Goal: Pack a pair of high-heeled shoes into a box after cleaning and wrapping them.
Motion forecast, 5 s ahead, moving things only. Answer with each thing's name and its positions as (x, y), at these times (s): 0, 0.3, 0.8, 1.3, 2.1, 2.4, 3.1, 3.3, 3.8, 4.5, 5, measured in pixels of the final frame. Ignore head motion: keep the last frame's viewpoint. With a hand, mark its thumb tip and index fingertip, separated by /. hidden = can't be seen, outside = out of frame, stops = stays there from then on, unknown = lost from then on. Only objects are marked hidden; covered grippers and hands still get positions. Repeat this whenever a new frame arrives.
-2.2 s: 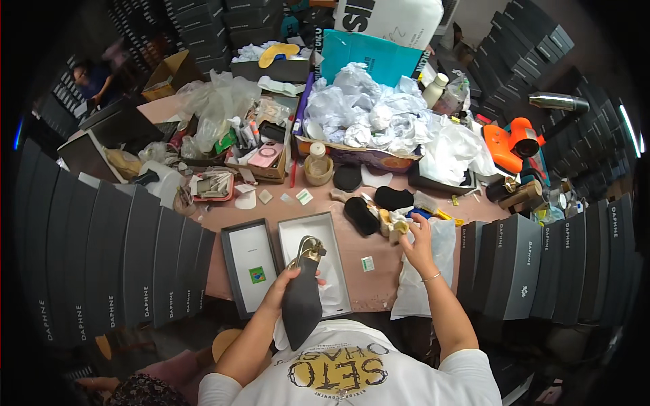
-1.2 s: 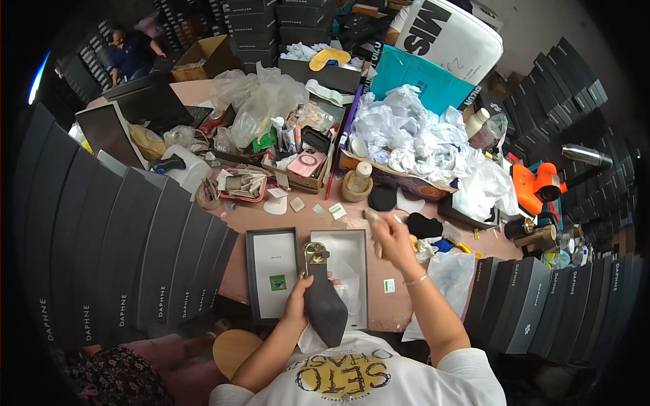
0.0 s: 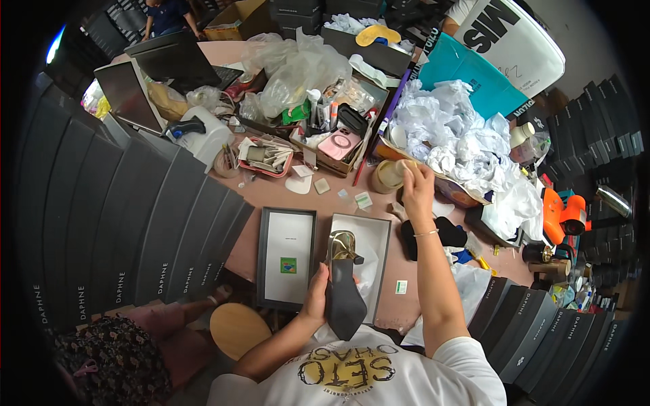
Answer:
black high-heeled shoe with gold heel: (344, 287) (356, 294) (371, 309) (362, 326) (357, 320) (364, 323) (361, 311) (358, 320) (359, 321) (364, 320) (361, 330)
small round yellow sponge: (404, 167) (363, 275) (368, 329) (365, 322) (359, 308) (373, 311) (366, 326) (365, 313) (368, 301) (367, 329) (365, 319)
white shoe dust bag: (366, 269) (341, 264) (380, 260) (378, 268) (351, 282) (344, 297) (349, 281) (352, 280) (387, 275) (389, 288) (328, 318)
left hand: (318, 263)/(349, 268) (337, 264)/(363, 264) (353, 293)/(374, 298) (341, 301)/(369, 304) (336, 302)/(363, 300) (351, 309)/(371, 297) (340, 300)/(363, 294) (340, 301)/(365, 297) (340, 300)/(366, 300) (345, 300)/(371, 302) (348, 304)/(372, 302)
right hand: (404, 175)/(411, 161) (369, 288)/(367, 275) (370, 337)/(370, 329) (367, 334)/(368, 327) (362, 319)/(366, 313) (369, 322)/(373, 315) (367, 332)/(366, 322) (366, 327)/(365, 316) (368, 315)/(367, 305) (370, 336)/(368, 328) (370, 330)/(366, 322)

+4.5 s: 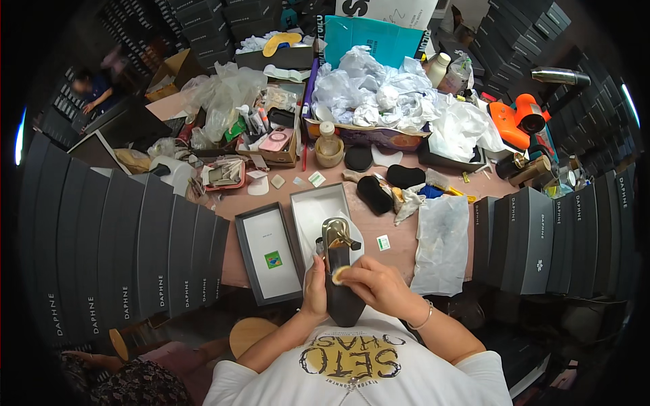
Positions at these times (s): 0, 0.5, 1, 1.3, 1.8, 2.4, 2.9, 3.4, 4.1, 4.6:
black high-heeled shoe with gold heel: (341, 272) (343, 283) (334, 281) (326, 276) (324, 280) (341, 275) (306, 253) (340, 260) (338, 274) (340, 271)
small round yellow sponge: (341, 275) (340, 268) (330, 251) (322, 247) (318, 252) (341, 249) hidden hidden hidden hidden
black oval polishing sponge: (375, 195) (375, 195) (375, 195) (375, 195) (375, 195) (375, 195) (366, 191) (331, 227) (334, 256) (354, 239)
white shoe dust bag: (352, 233) (309, 282) (304, 271) (297, 274) (293, 274) (351, 225) (323, 237) (313, 261) (305, 252) (336, 234)
left hand: (314, 256)/(343, 254) (320, 260)/(344, 254) (314, 264)/(337, 255) (308, 260)/(330, 250) (304, 260)/(327, 253) (314, 249)/(345, 247) (275, 233)/(299, 230) (309, 232)/(332, 230) (313, 247)/(332, 239) (384, 298)/(381, 293)
right hand: (349, 282)/(341, 273) (348, 278)/(340, 270) (338, 263)/(328, 254) (327, 256)/(320, 249) (326, 261)/(319, 253) (347, 266)/(341, 254) (370, 201)/(374, 179) (341, 237)/(334, 219) (347, 264)/(336, 252) (388, 310)/(349, 260)

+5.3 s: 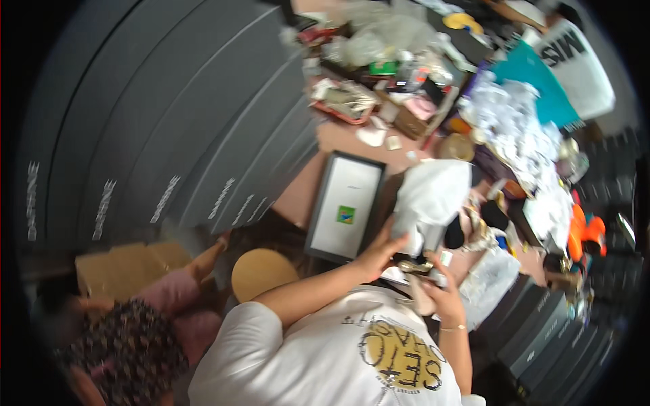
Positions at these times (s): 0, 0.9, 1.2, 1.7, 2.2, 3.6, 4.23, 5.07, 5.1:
black high-heeled shoe with gold heel: (418, 268) (442, 293) (440, 305) (434, 277) (440, 277) hidden hidden hidden hidden
white shoe dust bag: (431, 201) (469, 250) (502, 282) (473, 242) (493, 253) (434, 242) (493, 319) (425, 261) (419, 257)
left hand: (406, 233)/(403, 219) (400, 257)/(402, 247) (434, 257)/(449, 242) (406, 215)/(416, 203) (438, 233)/(449, 223) (396, 218)/(392, 200) (395, 232)/(410, 230) (394, 240)/(399, 237) (395, 241)/(400, 236)
right hand: (420, 289)/(430, 255) (443, 311)/(441, 294) (433, 331)/(451, 292) (433, 296)/(444, 266) (457, 284)/(444, 273) (432, 291)/(405, 272) (459, 330)/(467, 315) (385, 272)/(407, 252) (387, 267)/(407, 251)

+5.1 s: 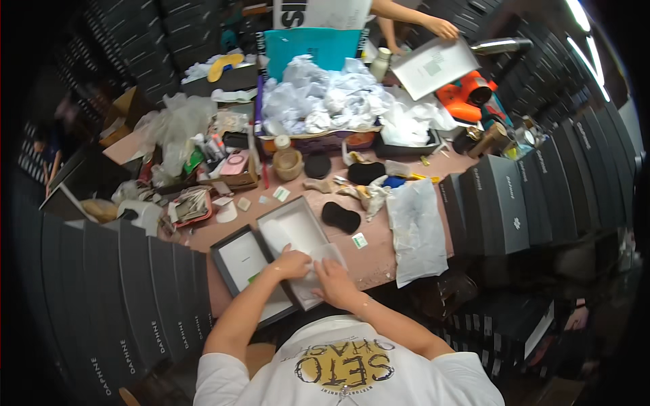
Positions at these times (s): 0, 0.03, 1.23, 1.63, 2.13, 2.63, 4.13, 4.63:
white shoe dust bag: (315, 269) (309, 270) (302, 250) hidden hidden hidden hidden hidden
shoe wrapped in a white dust bag: (417, 231) (417, 231) (451, 237) (314, 248) (284, 253) hidden hidden hidden
grey DAPHNE shoebox lid: (251, 274) (251, 274) (251, 274) (251, 274) (250, 277) (309, 250) hidden hidden
grey DAPHNE shoebox lid: (56, 304) (56, 304) (56, 304) (56, 304) (56, 304) (56, 304) (40, 283) (255, 269)
left hand: (305, 267)/(309, 260) (306, 266)/(309, 259) (372, 260)/(376, 228) (305, 237)/(291, 228) (288, 293)/(280, 288) (297, 281)/(281, 267) unknown
right hand: (315, 296)/(314, 269) (315, 290)/(315, 267) (408, 308)/(387, 297) (337, 266)/(340, 234) (312, 257)/(306, 234) (325, 250)/(332, 236) (90, 332)/(71, 254) (299, 284)/(281, 251)

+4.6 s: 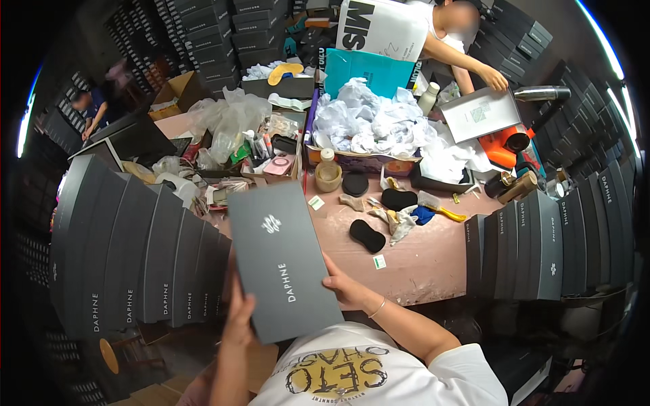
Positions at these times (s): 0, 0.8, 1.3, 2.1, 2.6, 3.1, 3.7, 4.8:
grey DAPHNE shoebox lid: (282, 261) (350, 262) (371, 258) (290, 270) stops
grey shoebox base with white interior: hidden hidden (374, 299) (362, 262) stops
white shoe dust bag: hidden hidden hidden (369, 273) (415, 263) (339, 274) (355, 275) (343, 251)
left hand: (251, 295)/(243, 273) (335, 269)/(331, 267) (342, 259)/(344, 257) (360, 256)/(364, 237) (364, 261)/(360, 242) (325, 262)/(347, 257) (324, 280)/(350, 270) (302, 246)/(323, 237)
right hand: (321, 281)/(312, 250) (376, 258)/(384, 250) (400, 249)/(389, 256) (371, 262)/(372, 243) (436, 258)/(423, 259) (370, 256)/(358, 263) (385, 260)/(370, 270) (345, 301)/(344, 276)

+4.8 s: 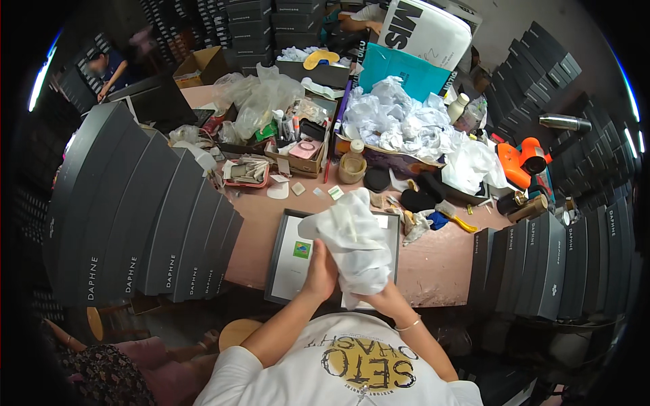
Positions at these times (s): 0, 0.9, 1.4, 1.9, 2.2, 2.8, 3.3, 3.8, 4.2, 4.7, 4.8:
white shoe dust bag: (355, 244) (322, 218) stops
black high-heeled shoe with gold heel: hidden (362, 287) (338, 266) (335, 265) (344, 278) (354, 282) (355, 281) (353, 280) (362, 281) (354, 276) (357, 274)
crumpled white paper stuffing: hidden hidden (341, 268) (367, 232) stops
left hand: (316, 235)/(336, 228) (357, 273)/(366, 287) (340, 291)/(345, 276) (327, 267)/(343, 265) (330, 242)/(341, 240) (341, 240)/(345, 243) (352, 242)/(357, 241) (347, 243)/(348, 245) (354, 256)/(359, 252) (351, 277)/(353, 266) (359, 292)/(354, 272)
right hand: (353, 295)/(355, 270) (385, 285)/(366, 273) (348, 280)/(349, 269) (325, 270)/(322, 260) (336, 272)/(337, 271) (341, 279)/(340, 278) (367, 292)/(361, 278) (341, 261)/(340, 267) (354, 268)/(350, 266) (370, 241)/(377, 232) (370, 241)/(377, 232)

